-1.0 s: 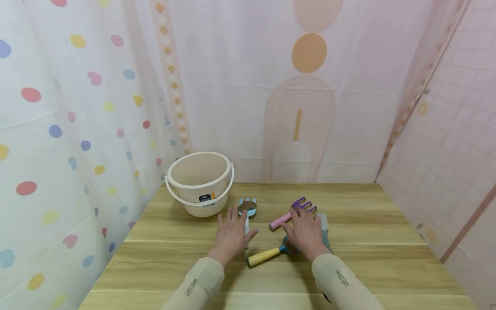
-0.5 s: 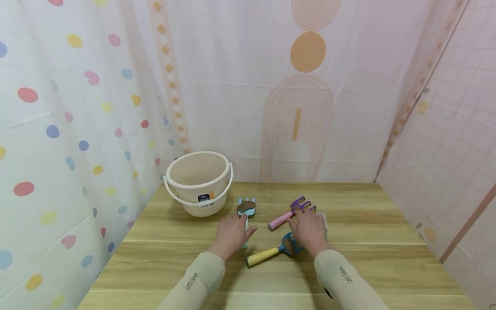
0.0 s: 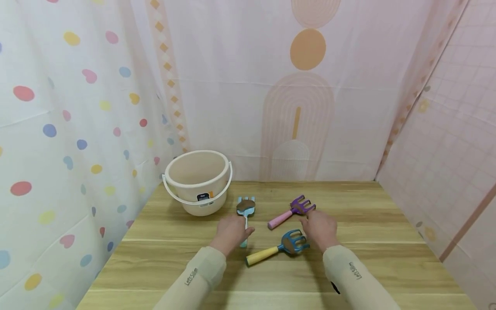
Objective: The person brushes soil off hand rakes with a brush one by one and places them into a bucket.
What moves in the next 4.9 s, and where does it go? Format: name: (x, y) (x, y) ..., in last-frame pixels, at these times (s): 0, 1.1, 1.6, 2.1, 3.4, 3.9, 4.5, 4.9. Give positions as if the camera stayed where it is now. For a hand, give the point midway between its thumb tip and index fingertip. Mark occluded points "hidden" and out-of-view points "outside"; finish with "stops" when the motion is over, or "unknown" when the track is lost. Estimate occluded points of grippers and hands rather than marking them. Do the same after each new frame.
gray-blue scrub brush: hidden (322, 229) (328, 231) (328, 231) (325, 220) (324, 216) (318, 214) (318, 215)
left hand: (236, 230) (233, 233) (235, 234) (237, 234) (249, 237) (260, 250) stops
right hand: (292, 222) (312, 239) (318, 241) (317, 243) (316, 225) (312, 219) (307, 217) (304, 217)

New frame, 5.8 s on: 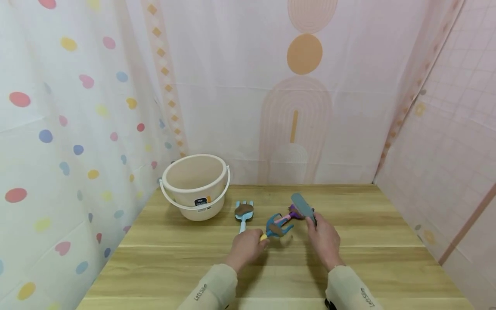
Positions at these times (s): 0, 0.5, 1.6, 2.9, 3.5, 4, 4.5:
gray-blue scrub brush: (309, 213) (303, 216) (287, 225) (289, 226) (294, 220) stops
right hand: (296, 216) (291, 218) (276, 223) (277, 228) (283, 219) (280, 229) (283, 224)

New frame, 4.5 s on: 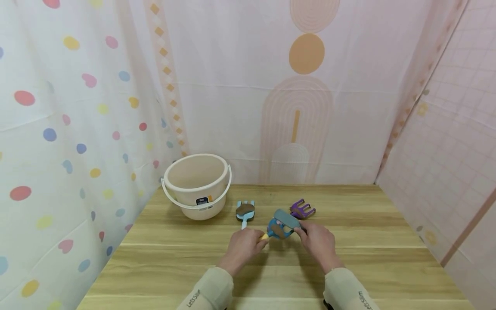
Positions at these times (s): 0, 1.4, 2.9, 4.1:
gray-blue scrub brush: (295, 224) (286, 222) (285, 225) (290, 226)

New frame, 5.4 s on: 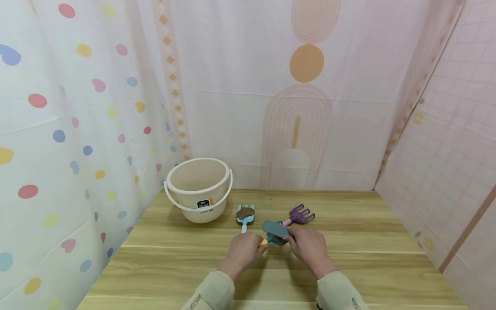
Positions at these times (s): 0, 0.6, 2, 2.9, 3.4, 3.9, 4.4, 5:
gray-blue scrub brush: (284, 232) (289, 229) (283, 233) (284, 231) (290, 226) (291, 230) (292, 231) (299, 220)
right hand: (274, 235) (278, 232) (273, 234) (274, 232) (280, 226) (281, 230) (284, 232) (289, 222)

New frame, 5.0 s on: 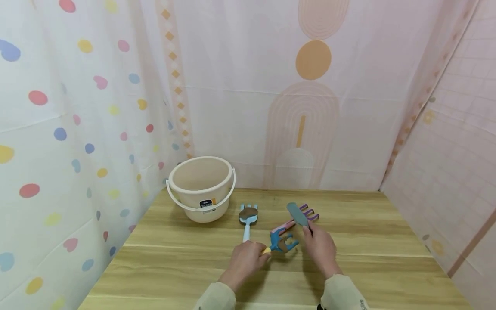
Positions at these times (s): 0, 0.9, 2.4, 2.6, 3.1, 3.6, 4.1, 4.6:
gray-blue scrub brush: (304, 221) (300, 226) (298, 231) (301, 231) (296, 229) (295, 233) (304, 231) (296, 232)
right hand: (294, 223) (290, 227) (290, 230) (292, 231) (286, 229) (286, 233) (294, 230) (287, 231)

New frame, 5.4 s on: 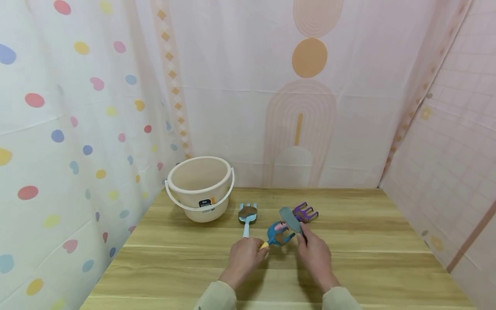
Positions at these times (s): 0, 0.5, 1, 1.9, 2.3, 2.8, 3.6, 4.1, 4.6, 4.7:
gray-blue scrub brush: (296, 227) (295, 233) (289, 233) (292, 234) (294, 238) (294, 230) (299, 238) (290, 241) (298, 240) (298, 239)
right hand: (288, 229) (286, 233) (281, 232) (283, 233) (286, 237) (284, 231) (290, 237) (280, 243) (288, 243) (287, 242)

